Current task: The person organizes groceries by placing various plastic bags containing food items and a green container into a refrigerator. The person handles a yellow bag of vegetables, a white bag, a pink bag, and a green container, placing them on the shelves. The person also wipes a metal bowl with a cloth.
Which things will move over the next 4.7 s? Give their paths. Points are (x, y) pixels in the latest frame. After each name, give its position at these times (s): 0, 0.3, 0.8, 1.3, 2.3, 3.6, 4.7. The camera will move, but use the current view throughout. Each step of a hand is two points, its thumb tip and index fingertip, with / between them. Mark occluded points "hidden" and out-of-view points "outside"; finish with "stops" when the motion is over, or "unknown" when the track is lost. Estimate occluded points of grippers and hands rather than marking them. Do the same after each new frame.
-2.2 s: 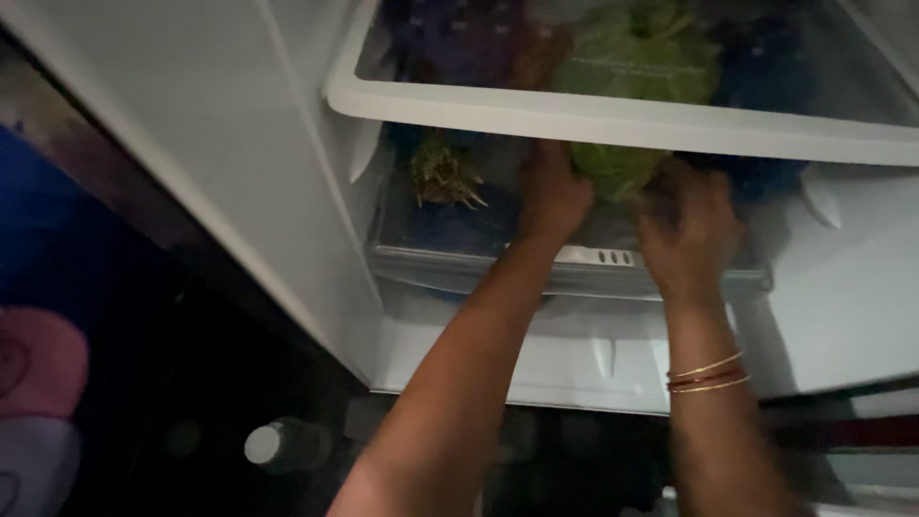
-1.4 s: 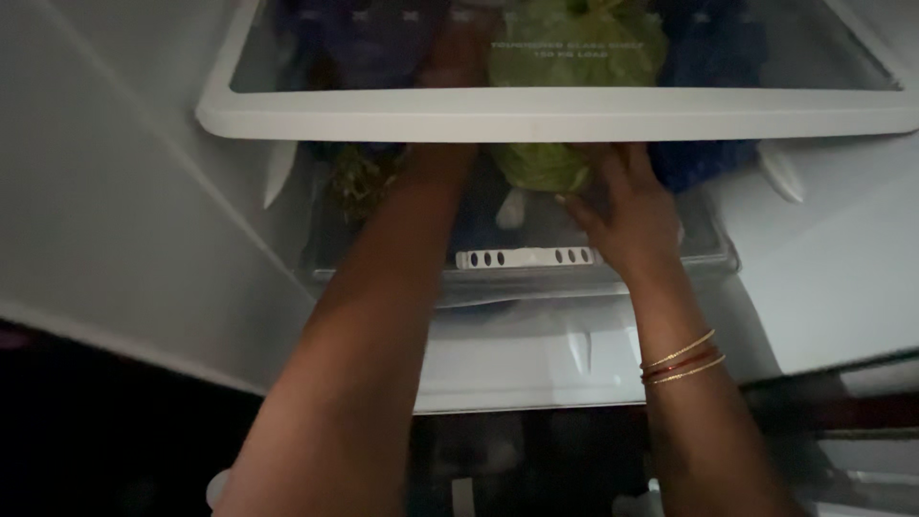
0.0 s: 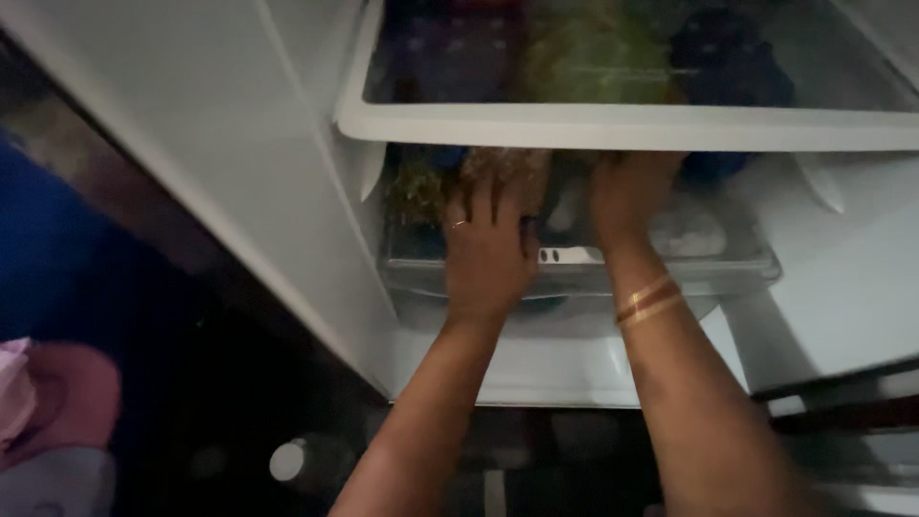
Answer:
light green plastic bag of produce: (599, 66) (603, 65) (603, 108) stops
clear packet of peanuts: (505, 175) (500, 177) (499, 184) (498, 196) hidden hidden (473, 233)
left hand: (526, 235)/(510, 173) (524, 239)/(516, 181) (525, 265)/(537, 232) outside outside unknown
right hand: (610, 146)/(635, 116) (589, 133)/(593, 127) (590, 181)/(606, 172) (488, 213)/(537, 147) outside/(272, 479) unknown

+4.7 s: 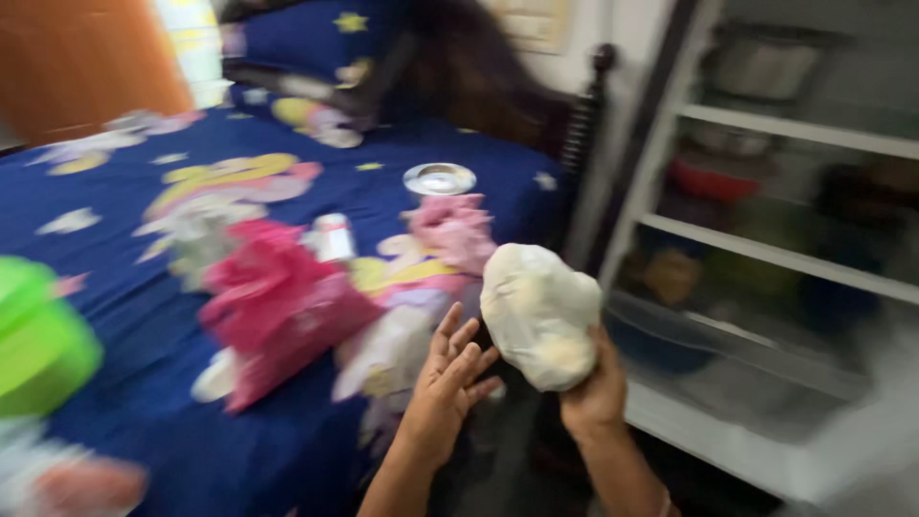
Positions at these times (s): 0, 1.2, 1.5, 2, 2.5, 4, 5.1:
small white bag of produce: (540, 316) (731, 328) (745, 299) (724, 290) (728, 273) hidden hidden
clear bag of carrots: (65, 481) hidden hidden hidden hidden outside (105, 437)
left hand: (468, 346)/(457, 307) (647, 372)/(636, 345) (627, 369)/(619, 350) (622, 375)/(614, 355) (621, 379)/(615, 354) outside outside
right hand: (598, 333)/(578, 310) (782, 350)/(770, 331) (785, 298)/(780, 287) (755, 293)/(769, 297) (714, 296)/(767, 292) outside/(9, 470) (95, 491)/(123, 402)

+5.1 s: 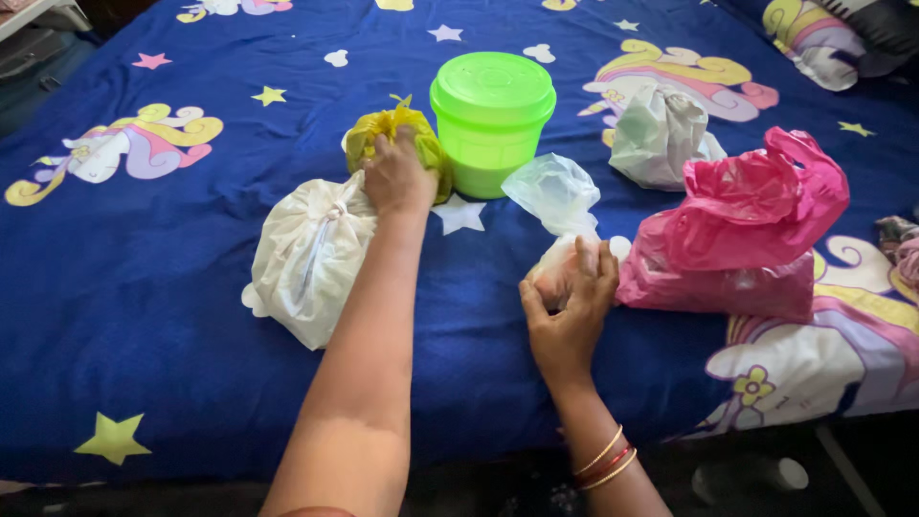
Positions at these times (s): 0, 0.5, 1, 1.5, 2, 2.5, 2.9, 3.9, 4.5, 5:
clear packet of peanuts: outside outside outside outside outside outside outside outside (650, 312) (628, 262)
yellow bag of green beans: (396, 151) (404, 101) outside outside outside outside outside outside (530, 311) (524, 275)
clear bag of carrots: (566, 258) (578, 259) (558, 204) stops
left hand: (428, 172)/(401, 126) (403, 117)/(363, 81) (779, 468)/(856, 460) outside outside outside outside outside (488, 314)/(505, 276) (492, 288)/(496, 267)
right hand: (525, 285)/(584, 239) (538, 285)/(599, 245) outside outside outside outside outside outside (635, 338)/(676, 293) (609, 295)/(626, 249)

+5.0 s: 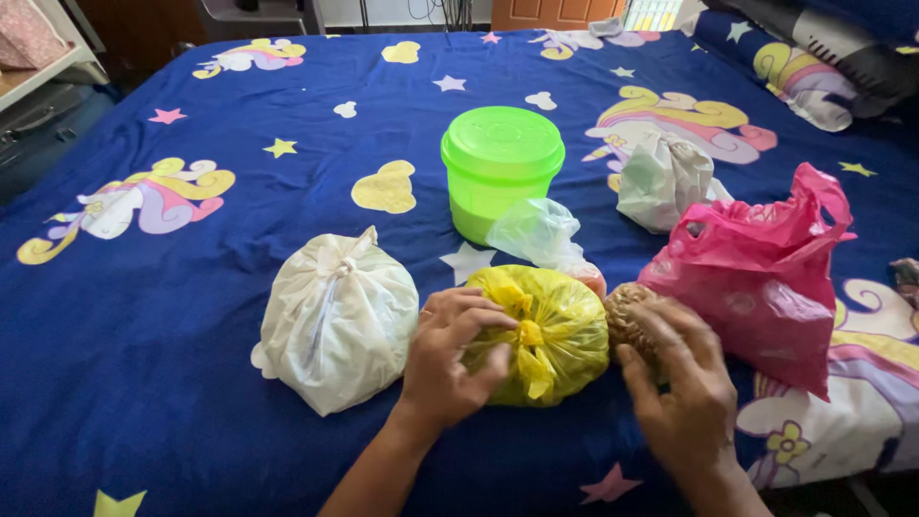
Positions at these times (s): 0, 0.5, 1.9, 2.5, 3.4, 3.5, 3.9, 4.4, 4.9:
clear packet of peanuts: (635, 319) hidden hidden (671, 331) (664, 305) (549, 316) (508, 314) (549, 315) (549, 315)
yellow bag of green beans: (531, 335) (536, 350) (541, 340) (541, 349) (517, 348) (503, 368) (503, 361) (537, 342) (553, 357)
left hand: (499, 346)/(503, 325) (536, 344)/(536, 317) (496, 298)/(495, 262) (471, 284)/(439, 283) (456, 302)/(491, 271) (454, 300)/(484, 267) (465, 306)/(486, 256) (507, 311)/(512, 268) (527, 353)/(547, 333)
right hand: (618, 352)/(633, 307) (599, 312)/(597, 297) (643, 290)/(638, 271) (724, 345)/(723, 313) (653, 363)/(707, 280) (556, 359)/(594, 281) (508, 351)/(520, 274) (574, 341)/(597, 294) (637, 280)/(631, 277)

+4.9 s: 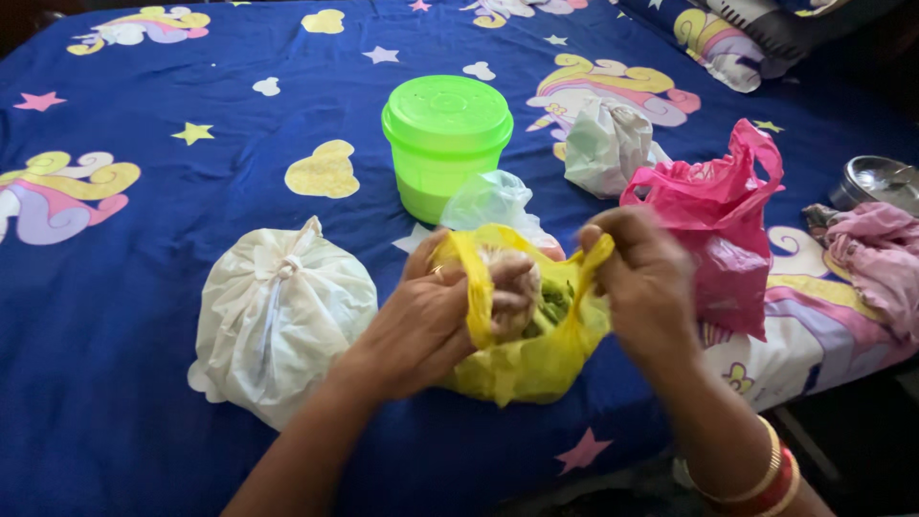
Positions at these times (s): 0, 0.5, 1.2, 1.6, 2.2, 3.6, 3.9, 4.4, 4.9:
yellow bag of green beans: (517, 323) (500, 324) (510, 308) (513, 337) (497, 344) (495, 335) (507, 339) (503, 342) (497, 344)
left hand: (491, 322)/(510, 300) (410, 282)/(451, 264) (537, 147)/(543, 172) (512, 308)/(513, 298) (486, 290)/(476, 284) (485, 263)/(463, 277) (490, 292)/(486, 294) (502, 293)/(514, 266) (487, 292)/(464, 288)
right hand: (590, 238)/(584, 235) (565, 267)/(553, 260) (512, 212)/(519, 225) (522, 245)/(531, 235) (523, 255)/(530, 246) (559, 337)/(562, 354) (541, 249)/(541, 257) (529, 256)/(515, 245) (531, 290)/(534, 279)

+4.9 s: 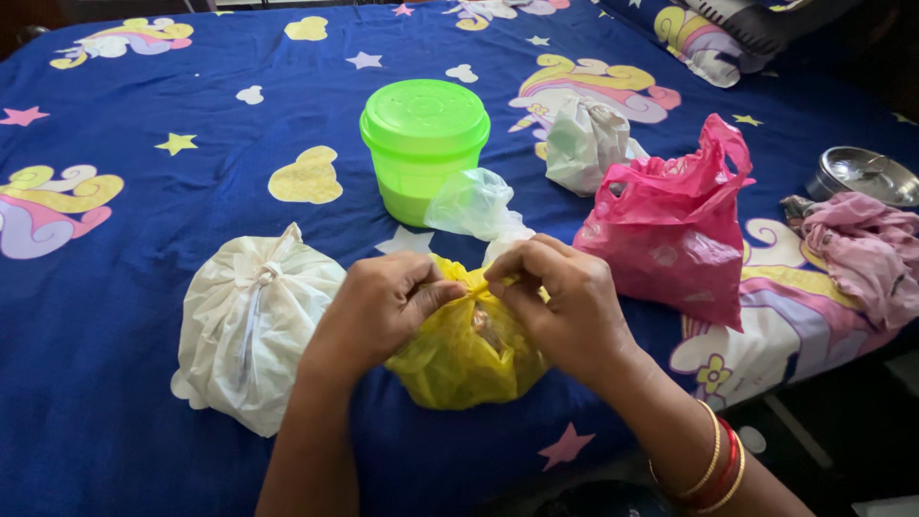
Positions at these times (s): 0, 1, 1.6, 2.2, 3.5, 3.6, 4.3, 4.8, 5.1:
yellow bag of green beans: (468, 342) (452, 362) (474, 350) (474, 350) (455, 342) (455, 343) (490, 361) (778, 428) outside
left hand: (457, 291)/(435, 288) (457, 283)/(467, 299) (463, 296)/(454, 275) (462, 294)/(448, 284) (446, 280)/(448, 271) (445, 274)/(450, 261) (412, 286)/(445, 285) (632, 350)/(681, 321) (894, 462)/(871, 387)
right hand: (498, 286)/(500, 275) (461, 329)/(449, 313) (479, 280)/(472, 268) (479, 302)/(480, 285) (492, 311)/(496, 303) (489, 314)/(498, 300) (545, 403)/(551, 351) outside/(899, 420) outside

